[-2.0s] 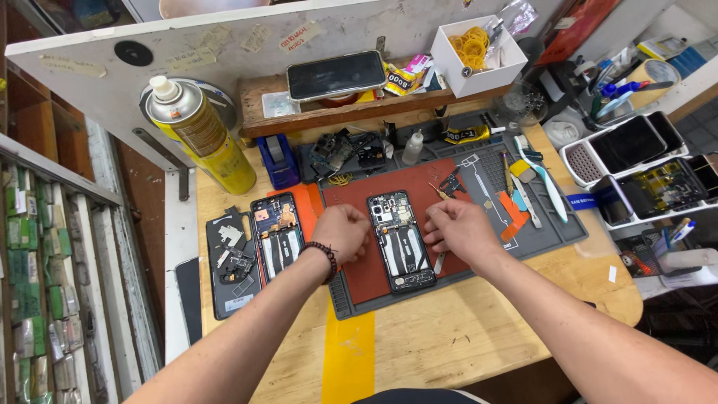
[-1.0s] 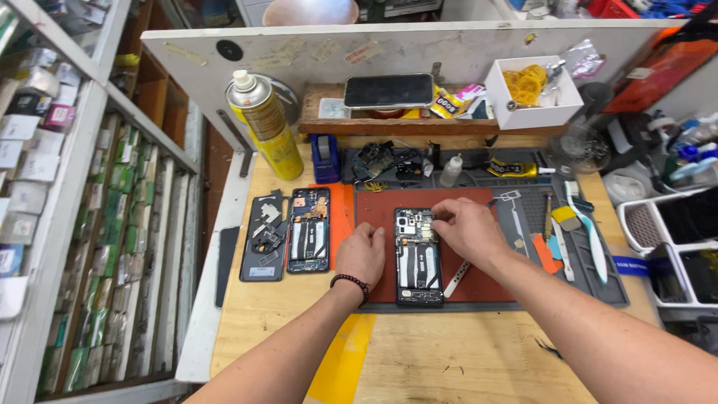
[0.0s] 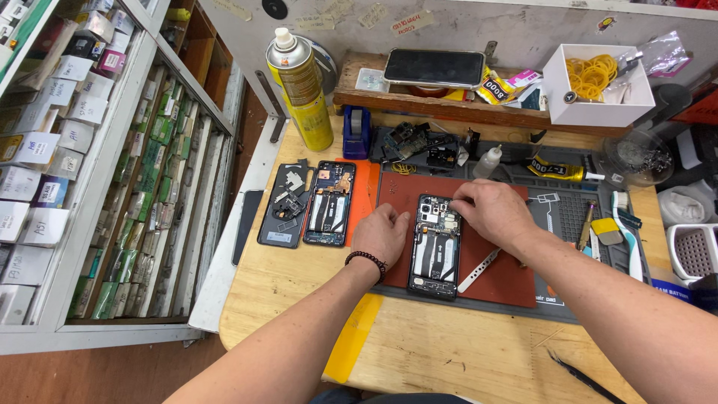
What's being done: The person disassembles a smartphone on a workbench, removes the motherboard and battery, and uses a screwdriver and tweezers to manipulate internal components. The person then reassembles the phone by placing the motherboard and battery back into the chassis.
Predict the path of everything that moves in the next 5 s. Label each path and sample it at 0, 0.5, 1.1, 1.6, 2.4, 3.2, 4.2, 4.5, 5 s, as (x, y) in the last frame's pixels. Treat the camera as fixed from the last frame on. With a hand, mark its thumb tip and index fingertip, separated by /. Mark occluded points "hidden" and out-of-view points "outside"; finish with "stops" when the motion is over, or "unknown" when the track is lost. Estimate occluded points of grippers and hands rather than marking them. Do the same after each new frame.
left hand: (408, 215)/(395, 227) (407, 218)/(396, 228) (406, 220)/(397, 230) (407, 221)/(398, 229) (407, 224)/(398, 231) (407, 225)/(398, 231) (406, 224)/(398, 231) (402, 232)/(399, 234) (431, 244)/(425, 242)
right hand: (452, 204)/(458, 201) (477, 203)/(468, 197) (464, 211)/(463, 203) (463, 211)/(460, 203) (469, 226)/(461, 220) (460, 233)/(454, 210) (452, 231)/(454, 212) (481, 235)/(491, 210) (471, 251)/(472, 235)

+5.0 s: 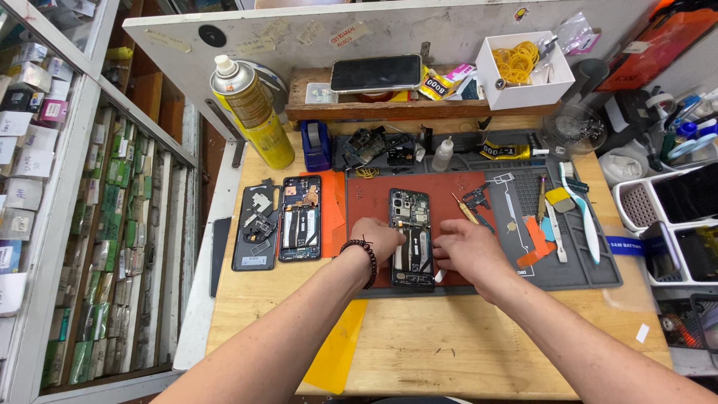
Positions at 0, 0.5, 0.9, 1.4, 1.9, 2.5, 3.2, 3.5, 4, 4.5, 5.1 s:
opened black smartphone with motherboard: (411, 238) (416, 239) (415, 239) (415, 240) (415, 240) (414, 241) (413, 240) (412, 216) (414, 215) (404, 238) (403, 241)
silver curved tweezers: (441, 274) (441, 274) (441, 274) (441, 274) (441, 274) (441, 274) (441, 274) (441, 274) (441, 274) (455, 255) (446, 230)
left hand: (403, 237)/(398, 236) (413, 237)/(401, 237) (407, 236)/(401, 233) (426, 243)/(397, 232) (422, 235)/(400, 234) (410, 232)/(401, 238) (415, 236)/(406, 233) (410, 221)/(408, 209) (411, 219)/(408, 208) (410, 229)/(403, 229) (410, 240)/(404, 231)
right hand: (441, 236)/(440, 222) (433, 240)/(431, 224) (430, 238)/(429, 220) (431, 236)/(437, 222) (433, 237)/(437, 223) (432, 238)/(436, 225) (432, 237)/(435, 223) (439, 206)/(427, 208) (448, 213)/(438, 207) (457, 246)/(477, 249) (441, 239)/(442, 227)

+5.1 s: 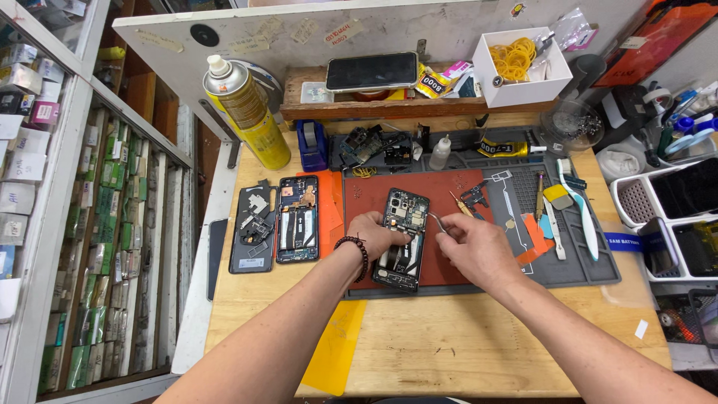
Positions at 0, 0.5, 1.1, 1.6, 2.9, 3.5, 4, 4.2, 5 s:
silver curved tweezers: (444, 229) (432, 230) (436, 215) (434, 213) (435, 200) (436, 207) (437, 221) (436, 225) (413, 229)
left hand: (409, 238)/(402, 229) (405, 238)/(398, 230) (405, 238)/(399, 229) (406, 240)/(398, 233) (406, 240)/(399, 232) (406, 239)/(398, 232) (405, 234)/(386, 219) (407, 240)/(383, 216) (407, 245)/(381, 213)
right hand: (439, 237)/(441, 226) (429, 236)/(433, 234) (439, 218)/(439, 215) (438, 216)/(437, 212) (441, 202)/(440, 199) (440, 211)/(440, 210) (440, 223)/(435, 225) (438, 229)/(436, 230) (419, 234)/(421, 230)

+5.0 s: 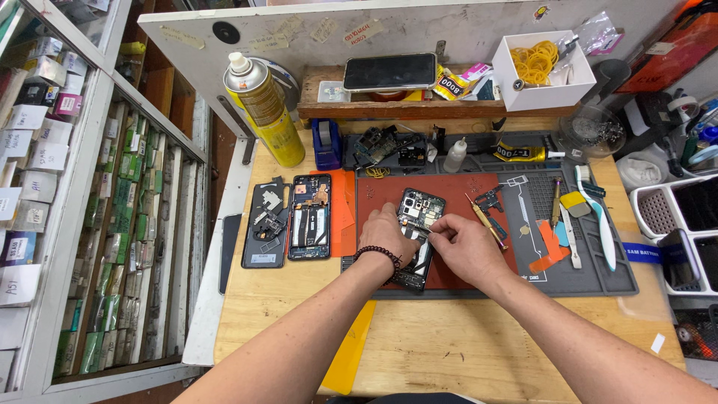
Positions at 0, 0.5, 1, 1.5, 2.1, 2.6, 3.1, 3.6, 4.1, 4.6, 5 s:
left hand: (419, 248)/(393, 215) (419, 247)/(393, 211) (419, 248)/(393, 215) (418, 246)/(394, 213) (419, 247)/(393, 213) (418, 247)/(394, 213) (419, 246)/(393, 212) (419, 247)/(393, 213) (418, 248)/(392, 212) (402, 228)/(391, 221) (400, 226)/(394, 222)

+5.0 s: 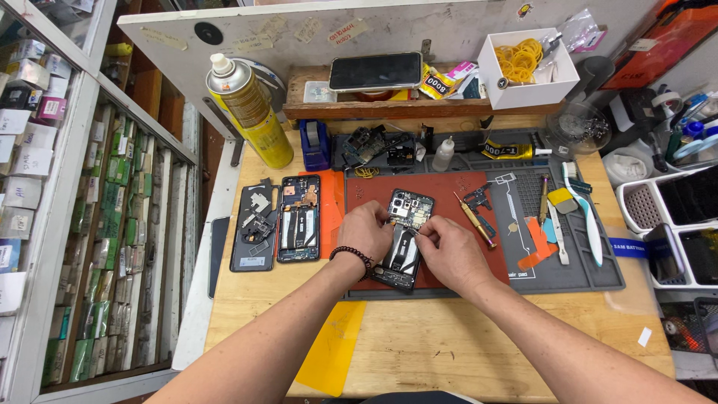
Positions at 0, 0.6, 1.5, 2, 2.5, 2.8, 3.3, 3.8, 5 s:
left hand: (390, 225)/(384, 221) (384, 215)/(383, 213) (388, 214)/(385, 216) (414, 244)/(382, 204) (416, 251)/(385, 206) (417, 252)/(385, 208) (414, 257)/(385, 206) stops

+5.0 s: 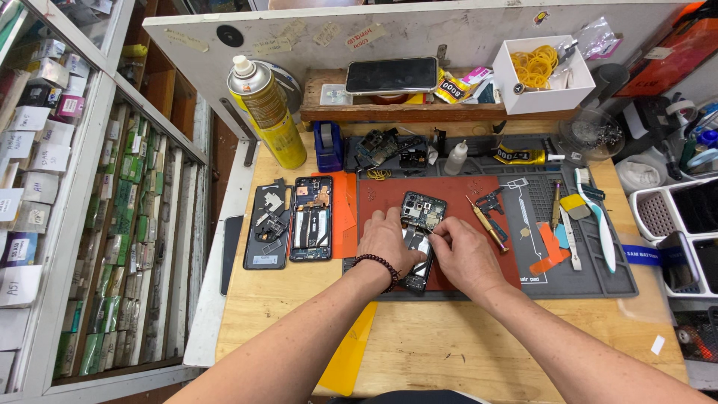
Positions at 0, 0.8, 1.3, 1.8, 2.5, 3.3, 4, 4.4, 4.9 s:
silver curved tweezers: (427, 232) (427, 231) (469, 225) (472, 230) (472, 230) (484, 244) stops
flat metal pry tool: (570, 240) (570, 240) (570, 240) (570, 240) (570, 240) (564, 218) (582, 219) (559, 197) (461, 182)
left hand: (424, 260)/(395, 214) (424, 260)/(397, 212) (440, 235)/(399, 209) stops
right hand: (432, 237)/(439, 236) (429, 237)/(442, 221) (468, 232)/(475, 226) (473, 240)/(480, 233) (472, 240)/(479, 233) (554, 222)/(573, 218) (574, 239)/(579, 217) (559, 198)/(547, 188) (455, 187)/(452, 182)

